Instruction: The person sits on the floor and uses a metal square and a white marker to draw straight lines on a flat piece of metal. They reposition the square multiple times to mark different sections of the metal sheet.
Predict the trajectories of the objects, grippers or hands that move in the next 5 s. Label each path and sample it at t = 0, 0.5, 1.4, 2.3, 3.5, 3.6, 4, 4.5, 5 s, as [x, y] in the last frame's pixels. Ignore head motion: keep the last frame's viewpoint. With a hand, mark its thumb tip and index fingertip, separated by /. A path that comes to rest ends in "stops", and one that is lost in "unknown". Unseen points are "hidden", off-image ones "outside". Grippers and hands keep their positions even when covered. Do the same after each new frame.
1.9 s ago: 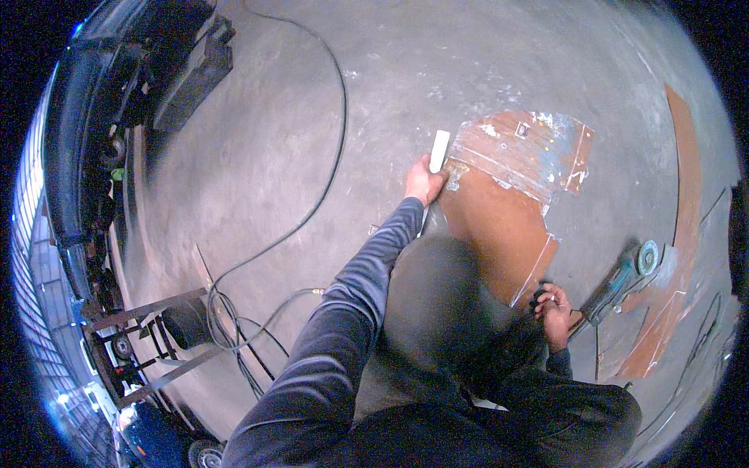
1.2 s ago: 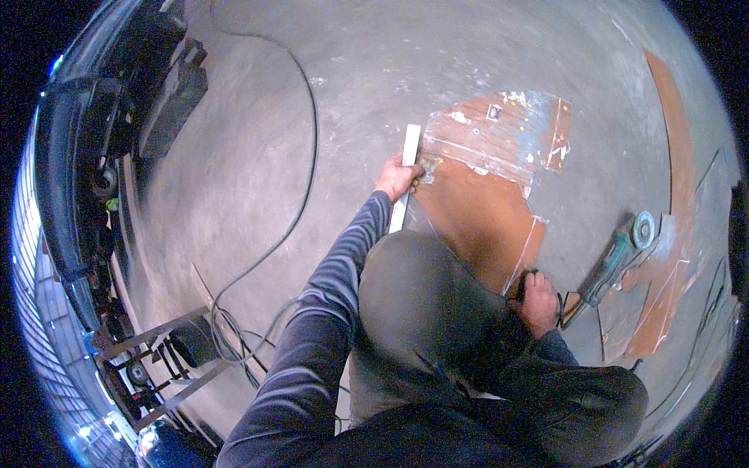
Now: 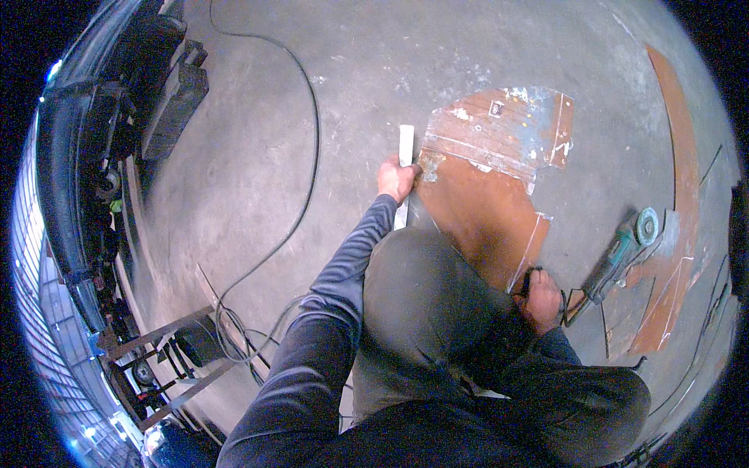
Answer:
metal try square: [404, 187] [398, 190] [401, 191] [403, 194] [398, 192] [417, 188] [491, 181] [506, 184] [521, 188]
small white chalk marker: [537, 269] [533, 267] [539, 196] [533, 193] [502, 264] [502, 267] [495, 243] hidden hidden
left hand: [415, 169]/[407, 162] [416, 171]/[407, 158] [420, 177]/[402, 153] [423, 176]/[408, 152] [422, 179]/[406, 159] [442, 176]/[424, 154] [518, 165]/[491, 138] [498, 196]/[517, 154] [512, 206]/[530, 162]
right hand: [527, 288]/[532, 278] [525, 290]/[532, 276] [540, 199]/[539, 193] [536, 190]/[535, 191] [494, 264]/[489, 263] [495, 267]/[491, 265] [498, 248]/[494, 237] [483, 248]/[482, 229] [496, 253]/[498, 236]

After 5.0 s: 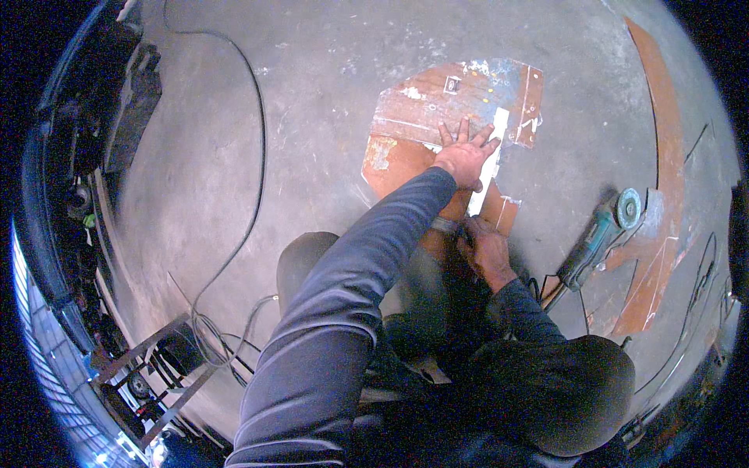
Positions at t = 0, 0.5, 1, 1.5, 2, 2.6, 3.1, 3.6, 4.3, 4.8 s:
small white chalk marker: hidden hidden hidden hidden hidden [486, 234] [506, 179] [500, 169] hidden hidden
right hand: [463, 241]/[465, 222] [466, 243]/[467, 222] [468, 243]/[468, 224] [465, 245]/[467, 222] [466, 239]/[465, 222] [479, 233]/[476, 220] [509, 183]/[507, 176] [504, 174]/[506, 174] stops

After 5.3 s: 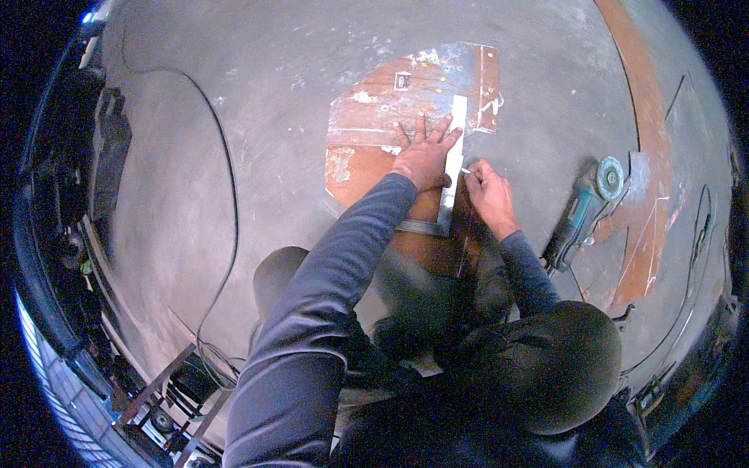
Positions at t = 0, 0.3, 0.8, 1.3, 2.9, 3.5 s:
metal try square: [453, 165] [456, 165] [453, 161] [463, 164] [272, 174] [272, 174]
small white chalk marker: [466, 171] [466, 171] [462, 177] [507, 288] [662, 424] [660, 411]
left hand: [448, 181]/[459, 129] [449, 180]/[460, 129] [447, 182]/[459, 129] [444, 170]/[454, 127] [318, 239]/[288, 197] [320, 236]/[287, 193]
right hand: [471, 176]/[474, 172] [468, 174]/[472, 170] [473, 185]/[474, 180] [506, 292]/[506, 280] [657, 430]/[661, 418] [655, 419]/[659, 405]

